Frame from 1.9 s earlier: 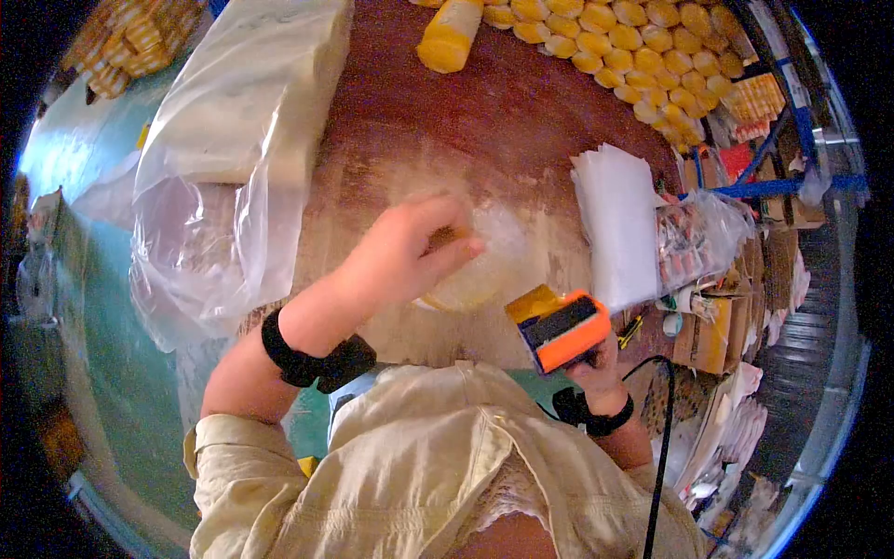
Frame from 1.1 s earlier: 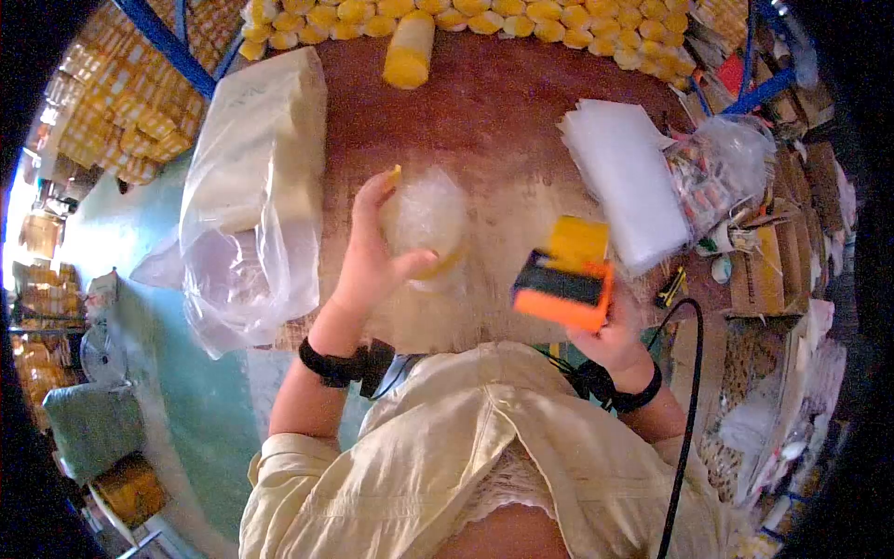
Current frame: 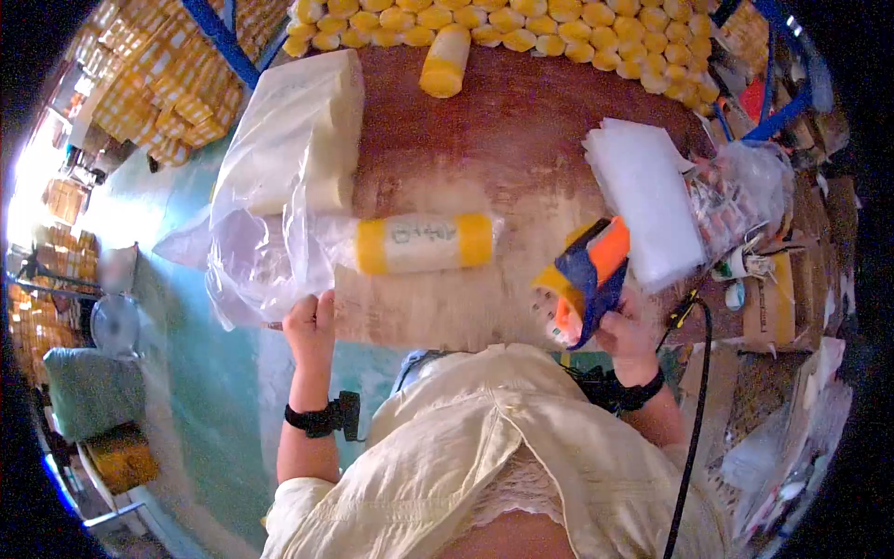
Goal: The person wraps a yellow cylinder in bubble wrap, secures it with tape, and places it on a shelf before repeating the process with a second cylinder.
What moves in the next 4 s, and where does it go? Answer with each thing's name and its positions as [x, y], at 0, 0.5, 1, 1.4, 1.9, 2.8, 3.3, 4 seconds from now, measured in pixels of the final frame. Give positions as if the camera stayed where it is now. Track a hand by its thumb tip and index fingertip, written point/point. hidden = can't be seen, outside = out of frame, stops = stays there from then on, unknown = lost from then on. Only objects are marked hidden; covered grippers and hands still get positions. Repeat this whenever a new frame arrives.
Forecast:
orange and blue tape dispenser: [585, 282] [536, 355] [550, 360] [556, 373] [597, 396] [602, 357] [589, 361] [575, 333]
left hand: [326, 299]/[322, 313] [493, 358]/[485, 327] [526, 332]/[520, 326] [571, 351]/[562, 344] [627, 402]/[628, 402] [642, 439]/[653, 424] [588, 497]/[594, 480] [576, 467]/[584, 450]
right hand: [597, 321]/[585, 271] [562, 389]/[545, 336] [570, 401]/[553, 351] [572, 404]/[561, 359] [605, 429]/[586, 360] [571, 392]/[588, 325] [569, 381]/[582, 329] [562, 363]/[585, 308]

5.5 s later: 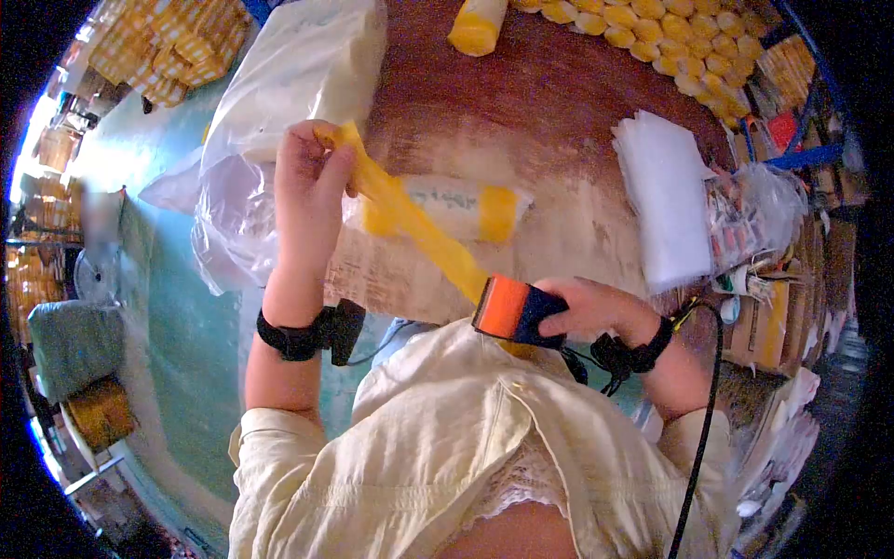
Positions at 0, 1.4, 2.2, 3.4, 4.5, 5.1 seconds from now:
orange and blue tape dispenser: [521, 313] [577, 324] [591, 352] [527, 261] [558, 304] [632, 337]
left hand: [349, 147]/[337, 136] [418, 220]/[414, 216] [404, 222]/[402, 224] [349, 184]/[349, 185] [381, 251]/[381, 254] [528, 190]/[521, 186]
right hand: [539, 336]/[522, 312] [594, 333]/[574, 329] [612, 382]/[606, 347] [543, 278]/[547, 266] [574, 325]/[578, 304] [648, 354]/[634, 339]

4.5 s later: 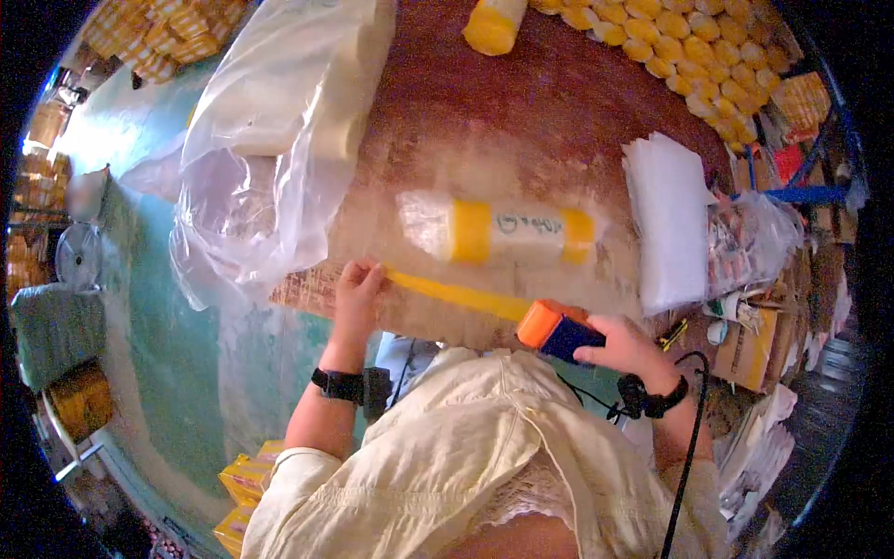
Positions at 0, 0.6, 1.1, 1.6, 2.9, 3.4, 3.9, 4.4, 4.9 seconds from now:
bubble-wrapped cylinder with yellow tape: [514, 233] [514, 233] [514, 233] [514, 233] [514, 233] [492, 228] [462, 195] [544, 215] [525, 259]
orange and blue tape dispenser: [562, 333] [625, 365] [635, 358] [612, 314] [600, 310] stops
left hand: [379, 266]/[378, 269] [551, 222]/[544, 216] [655, 195]/[654, 178] [618, 190]/[619, 169] [437, 234]/[432, 223] [448, 261]/[453, 252] [465, 226]/[428, 167] [549, 255]/[561, 167] [521, 279]/[530, 249]
right hand: [578, 357]/[581, 334] [643, 384]/[630, 366] [649, 373]/[638, 368] [610, 331]/[624, 330] [663, 438]/[661, 412] [547, 260]/[553, 204] [510, 256]/[538, 195] [582, 239]/[617, 160] [560, 292]/[573, 266]

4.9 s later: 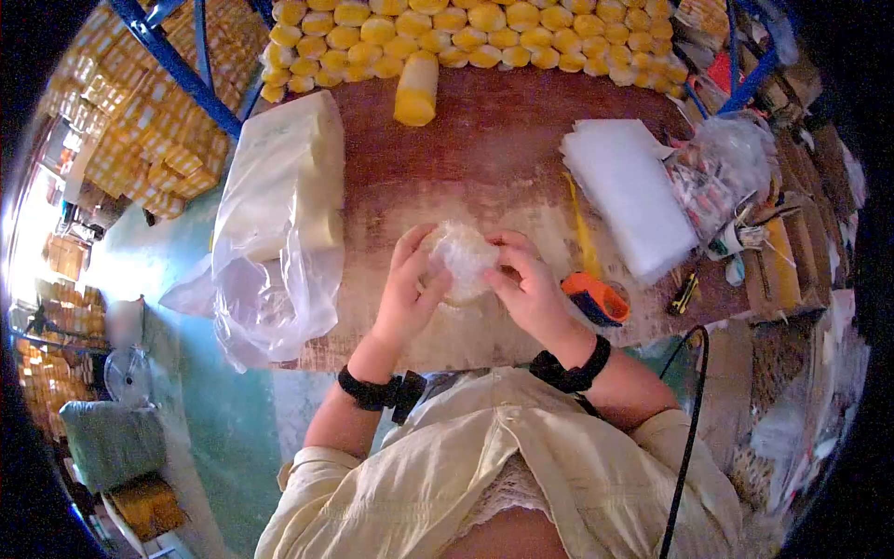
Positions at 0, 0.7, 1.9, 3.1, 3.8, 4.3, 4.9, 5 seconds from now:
bubble-wrapped cylinder with yellow tape: [460, 266] [449, 279] [456, 268] [433, 276] [446, 260] [456, 258] [445, 236] [448, 234]
orange and blue tape dispenser: [595, 299] [595, 299] [593, 301] [442, 103] [603, 201] [625, 193] [622, 290] [618, 315]
left hand: [448, 277]/[443, 252] [436, 274]/[436, 248] [451, 298]/[442, 252] [438, 311]/[427, 258] [449, 295]/[431, 247] [464, 290]/[447, 239] [456, 236]/[423, 179] [461, 238]/[428, 182]
right hand: [488, 277]/[490, 254] [461, 291]/[458, 272] [591, 315]/[605, 296] [435, 85]/[424, 100] [621, 175]/[576, 198] [668, 168]/[567, 182] [622, 292]/[605, 284] [611, 347]/[611, 305]

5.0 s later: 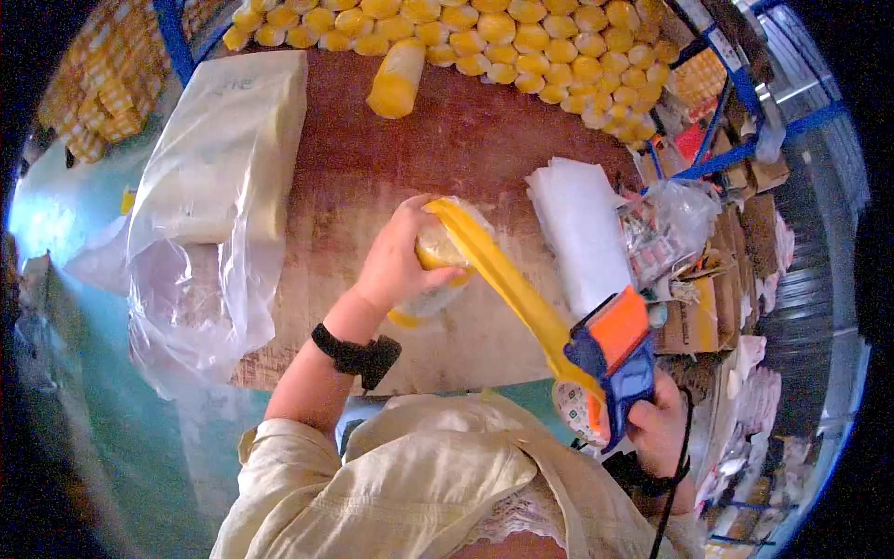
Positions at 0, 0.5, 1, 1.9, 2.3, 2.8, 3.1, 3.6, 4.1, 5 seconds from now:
bubble-wrapped cylinder with yellow tape: [437, 263] [460, 280] [426, 259] [377, 260] [381, 264] [380, 266] [391, 265] [442, 240] [451, 239] [427, 292]
orange and blue tape dispenser: [608, 370] [694, 337] [536, 378] [432, 270] [438, 275] [487, 385] [456, 368] [483, 344] [463, 348] [430, 362]
left hand: [459, 273]/[436, 203] [462, 315]/[443, 246] [427, 280]/[392, 217] [360, 215]/[345, 183] [366, 229]/[347, 193] [359, 224]/[345, 194] [368, 256]/[368, 221] [439, 266]/[468, 231] [431, 261]/[479, 236] [452, 282]/[466, 241]
right hand: [625, 407]/[615, 367] [701, 385]/[695, 346] [552, 397]/[542, 382] [445, 260]/[434, 271] [453, 267]/[442, 278] [497, 392]/[491, 392] [465, 364]/[457, 367] [500, 334]/[489, 342] [478, 346]/[460, 346] [449, 353]/[430, 358]

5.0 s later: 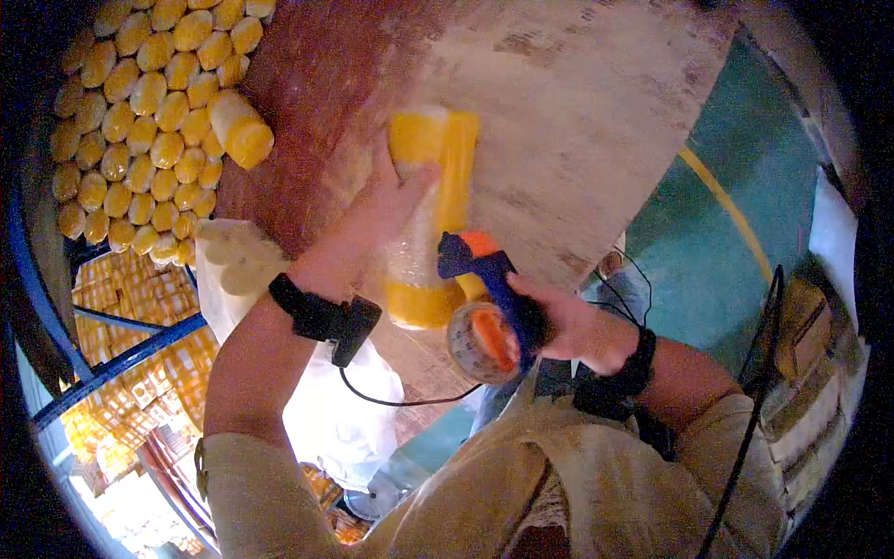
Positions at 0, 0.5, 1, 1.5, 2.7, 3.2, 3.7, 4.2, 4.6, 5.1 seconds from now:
bubble-wrapped cylinder with yellow tape: [429, 217] [443, 225] [422, 171] [438, 158] [438, 114] [426, 103] [425, 66] [428, 101] [413, 110] [393, 135]
orange and blue tape dispenser: [490, 305] [511, 309] [570, 351] [521, 312] [437, 275] [621, 255] [625, 46] [611, 31] stops
left hand: [433, 176]/[391, 124] [431, 219]/[474, 208] [384, 156]/[413, 110] [389, 157]/[416, 91] [403, 138]/[409, 84] [442, 147]/[426, 70] [497, 78]/[479, 14] [472, 131]/[426, 76] [317, 129]/[328, 117] [321, 139]/[335, 122]
right hand: [508, 264]/[487, 300] [528, 272]/[514, 303] [592, 331]/[558, 367] [544, 294]/[507, 304] [451, 259]/[426, 280] [642, 266]/[629, 268] [648, 82]/[670, 72] [611, 80]/[581, 25] [488, 49]/[478, 38] [482, 165]/[412, 94]

